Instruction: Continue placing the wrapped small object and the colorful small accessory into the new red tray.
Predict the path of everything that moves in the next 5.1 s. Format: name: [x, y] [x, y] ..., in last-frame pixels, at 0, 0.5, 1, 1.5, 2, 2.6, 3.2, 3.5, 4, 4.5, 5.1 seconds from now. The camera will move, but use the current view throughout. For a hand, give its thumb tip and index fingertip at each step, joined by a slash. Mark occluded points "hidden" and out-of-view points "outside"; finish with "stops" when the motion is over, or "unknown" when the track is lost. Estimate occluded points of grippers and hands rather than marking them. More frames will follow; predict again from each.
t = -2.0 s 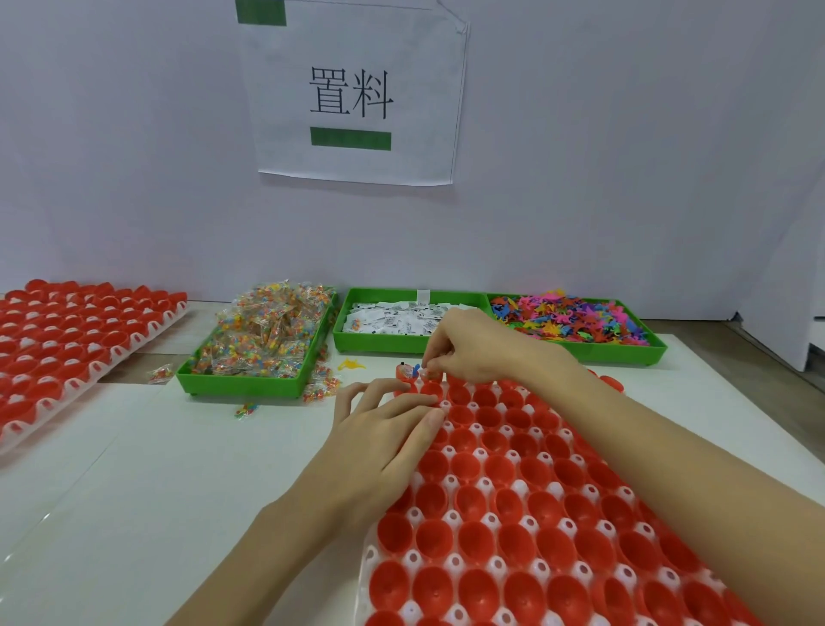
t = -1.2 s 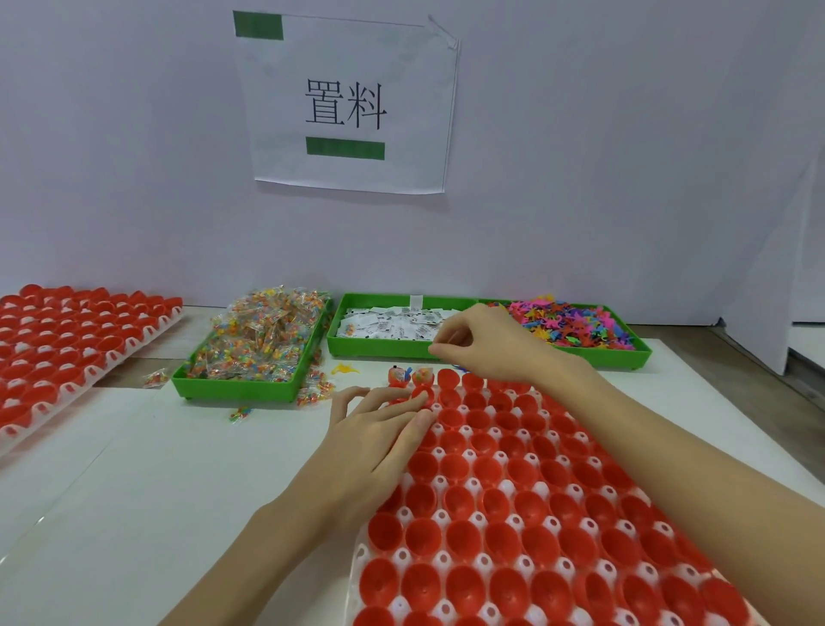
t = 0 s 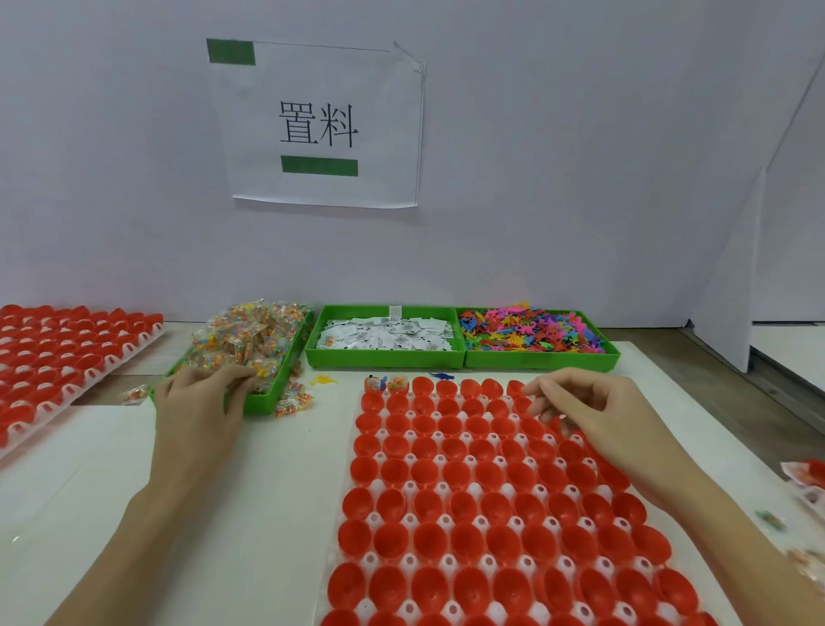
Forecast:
clear packet with blue beads: hidden hidden hidden hidden hidden [239, 373] [327, 364] [428, 415] [453, 458] [424, 431] [405, 414]
small white paper slip: hidden hidden hidden hidden hidden hidden [462, 341] [448, 404] [457, 470] [416, 430] [398, 415]
left hand: [244, 391]/[249, 385] [236, 391]/[258, 388] [239, 391]/[257, 389] [233, 402]/[253, 386] [273, 358]/[282, 342] [240, 380]/[234, 367] [318, 373]/[319, 360] [431, 432]/[421, 410] [449, 464]/[446, 444] [427, 443]/[427, 422] [406, 428]/[407, 411]
right hand: [543, 383]/[524, 389] [406, 367]/[399, 359] [393, 381]/[388, 378] [395, 388]/[390, 383] [440, 325]/[417, 330] [441, 337]/[439, 338] [471, 331]/[454, 333] [449, 397]/[449, 380] [457, 455]/[452, 450] [494, 345]/[483, 348] [479, 340]/[479, 337]

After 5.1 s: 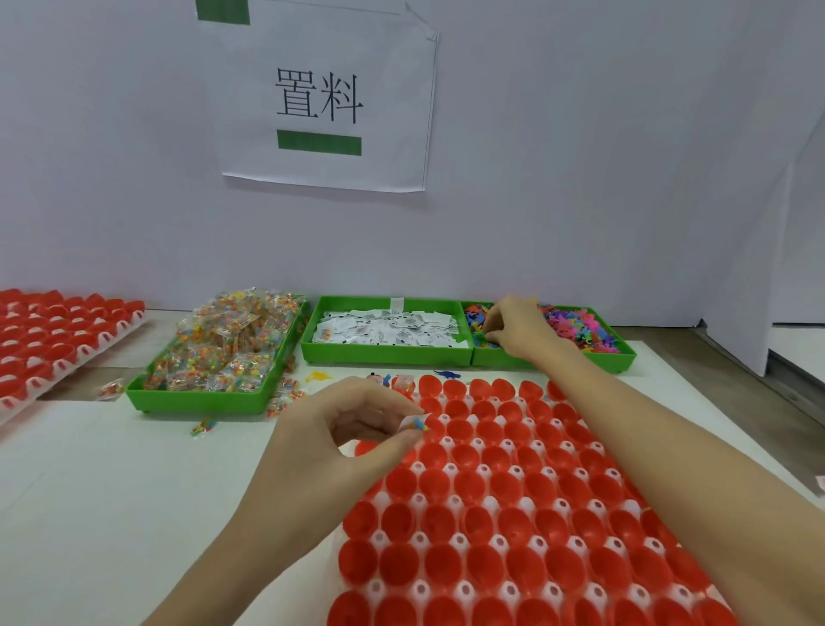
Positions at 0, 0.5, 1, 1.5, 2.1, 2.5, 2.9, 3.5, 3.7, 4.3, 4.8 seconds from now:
clear packet with blue beads: [418, 422] [412, 419] [426, 429] [432, 436] [430, 405] [440, 387] [431, 374] [426, 387] stops
small white paper slip: [410, 423] [405, 420] [418, 426] [437, 448] [433, 417] [443, 394] [432, 376] hidden hidden hidden hidden
small orange plastic toy: hidden [481, 346] [439, 427] hidden hidden hidden hidden hidden hidden hidden hidden
left hand: [418, 437]/[420, 418] [416, 431]/[417, 416] [431, 446]/[423, 423] [441, 452]/[427, 434] [420, 423]/[422, 405] [420, 397]/[418, 370] [433, 429]/[456, 411] [438, 433]/[453, 411] [429, 424]/[459, 413] [231, 387]/[237, 385] [235, 384]/[231, 394]
right hand: [487, 337]/[487, 333] [481, 345]/[475, 332] [444, 424]/[435, 413] [440, 434]/[429, 420] [431, 408]/[420, 397] [441, 379]/[437, 380] [430, 363]/[428, 363] [418, 385]/[421, 380] [421, 358]/[429, 376] [565, 367]/[544, 373] [567, 384]/[549, 390]

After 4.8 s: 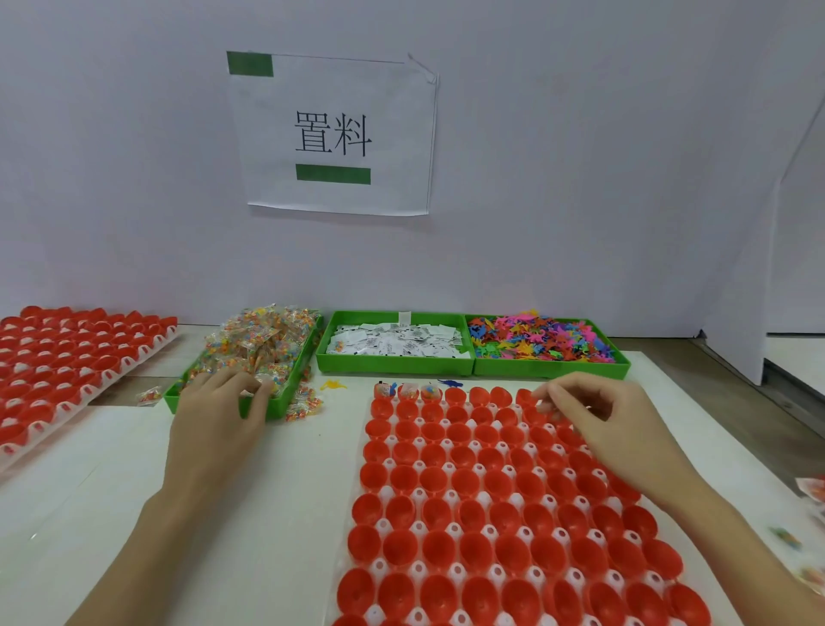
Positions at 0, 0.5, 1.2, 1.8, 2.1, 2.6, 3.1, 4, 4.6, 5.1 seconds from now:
clear packet of multicolored beads: hidden [255, 384] [306, 405] [317, 400] [322, 398] [317, 396] [314, 395] [319, 392] [407, 402] [421, 414]
small white paper slip: hidden hidden hidden hidden hidden hidden hidden [461, 331] [432, 409] [416, 411]
left hand: [258, 390]/[255, 400] [265, 384]/[260, 373] [292, 412]/[309, 404] [312, 387]/[307, 391] [321, 400]/[321, 390] [314, 396]/[314, 392] [312, 394]/[313, 391] [320, 398]/[320, 393] [399, 412]/[400, 407] [416, 425]/[411, 391]
right hand: [553, 390]/[536, 395] [464, 391]/[445, 390] [425, 389]/[421, 387] [437, 335]/[428, 338] [431, 352]/[432, 350] [440, 343]/[441, 350] [444, 338]/[445, 337] [459, 324]/[457, 329] [440, 400]/[434, 391] [445, 384]/[423, 390]

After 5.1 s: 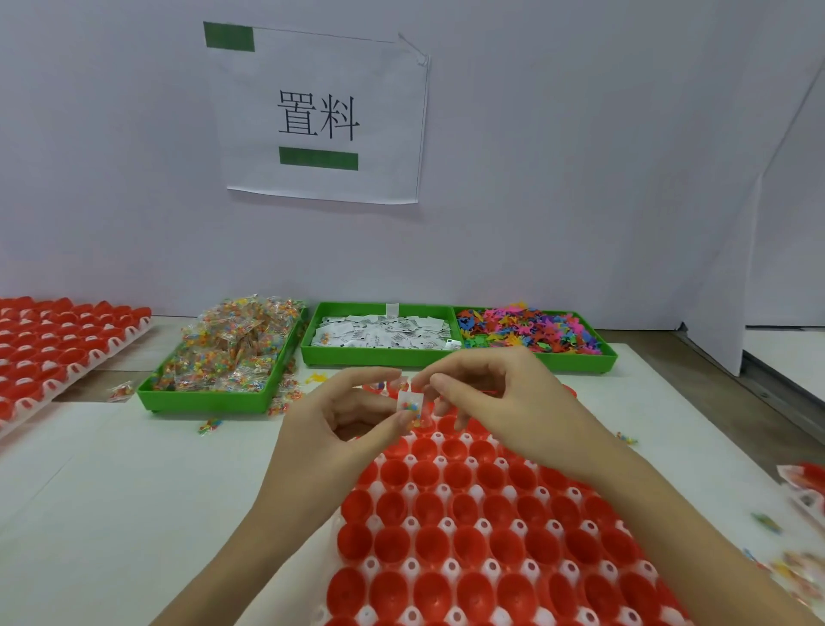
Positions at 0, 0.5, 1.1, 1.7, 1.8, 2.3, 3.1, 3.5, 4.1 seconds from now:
clear packet of multicolored beads: [414, 407] [389, 401] [387, 399] [387, 399] [388, 399] [387, 395] [422, 418] stops
small white paper slip: [409, 404] [382, 401] [376, 399] [376, 399] [376, 398] [373, 395] [410, 421] stops
small brownish plastic toy: hidden hidden hidden hidden hidden [500, 328] [429, 376] [429, 381] [430, 418]
left hand: [409, 419]/[404, 383] [387, 409]/[386, 400] [383, 405]/[378, 401] [384, 405]/[379, 401] [383, 405]/[379, 401] [379, 401]/[375, 399] [417, 424]/[409, 415] [418, 427]/[415, 414] [420, 431]/[420, 408]
right hand: [439, 376]/[417, 383] [535, 325]/[522, 331] [486, 347]/[509, 340] [489, 345]/[495, 336] [488, 343]/[492, 339] [500, 325]/[500, 332] [441, 385]/[433, 374] [440, 388]/[436, 380] [436, 422]/[431, 418]

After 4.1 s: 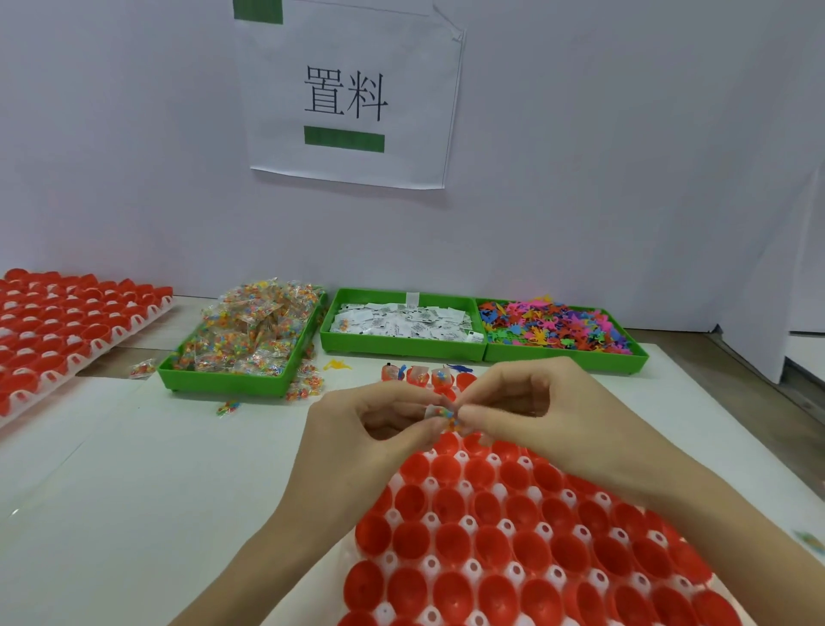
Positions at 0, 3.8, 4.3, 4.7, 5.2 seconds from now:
clear packet of multicolored beads: [446, 414] [469, 378] stops
left hand: [445, 425]/[446, 401] [425, 409]/[434, 433] [245, 375]/[245, 368] [250, 367]/[247, 359] [347, 372]/[336, 362]
right hand: [463, 417]/[458, 412] [482, 350]/[469, 354] [544, 373]/[500, 378] [613, 374]/[582, 377] [599, 374]/[570, 373]

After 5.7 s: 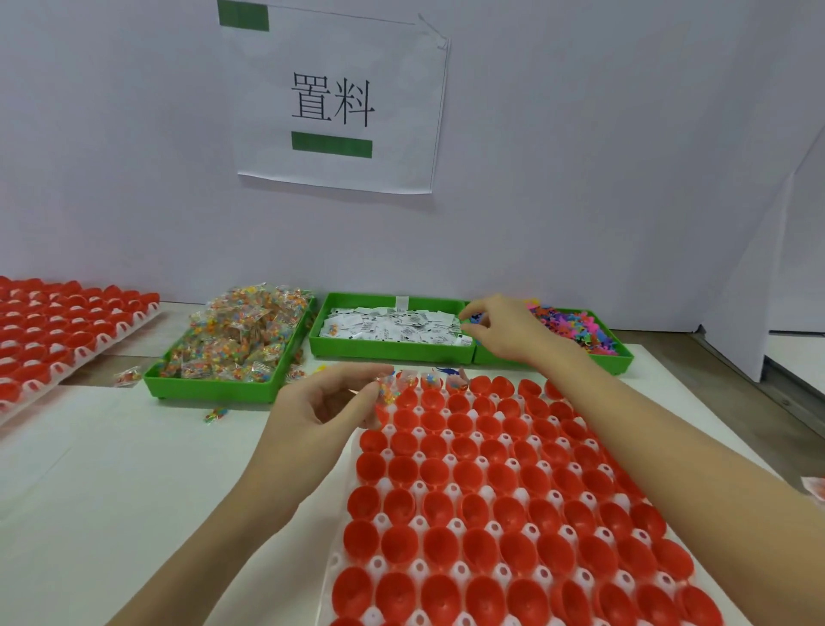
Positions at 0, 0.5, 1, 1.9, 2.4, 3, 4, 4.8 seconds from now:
clear packet with orange beads: [385, 391] [396, 397] [469, 452] [463, 441] [466, 451] [440, 429] [433, 428] [469, 453]
white paper slip with black mark: hidden [466, 333] [482, 426] [458, 427] [456, 438] [430, 418] [424, 414] [461, 447]
small colorful plastic toy: hidden hidden hidden hidden hidden hidden [598, 317] [477, 450]
left hand: [374, 386]/[392, 371] [381, 380]/[413, 370] [466, 450]/[469, 426] [459, 446]/[454, 426] [464, 468]/[445, 444] [441, 443]/[424, 427] [437, 438]/[419, 422] [474, 458]/[463, 443]
right hand: [462, 326]/[461, 320] [476, 325]/[472, 330] [481, 412]/[479, 401] [469, 435]/[466, 424] [497, 404]/[481, 406] [605, 328]/[603, 331] [597, 316]/[600, 310] [477, 445]/[463, 413]

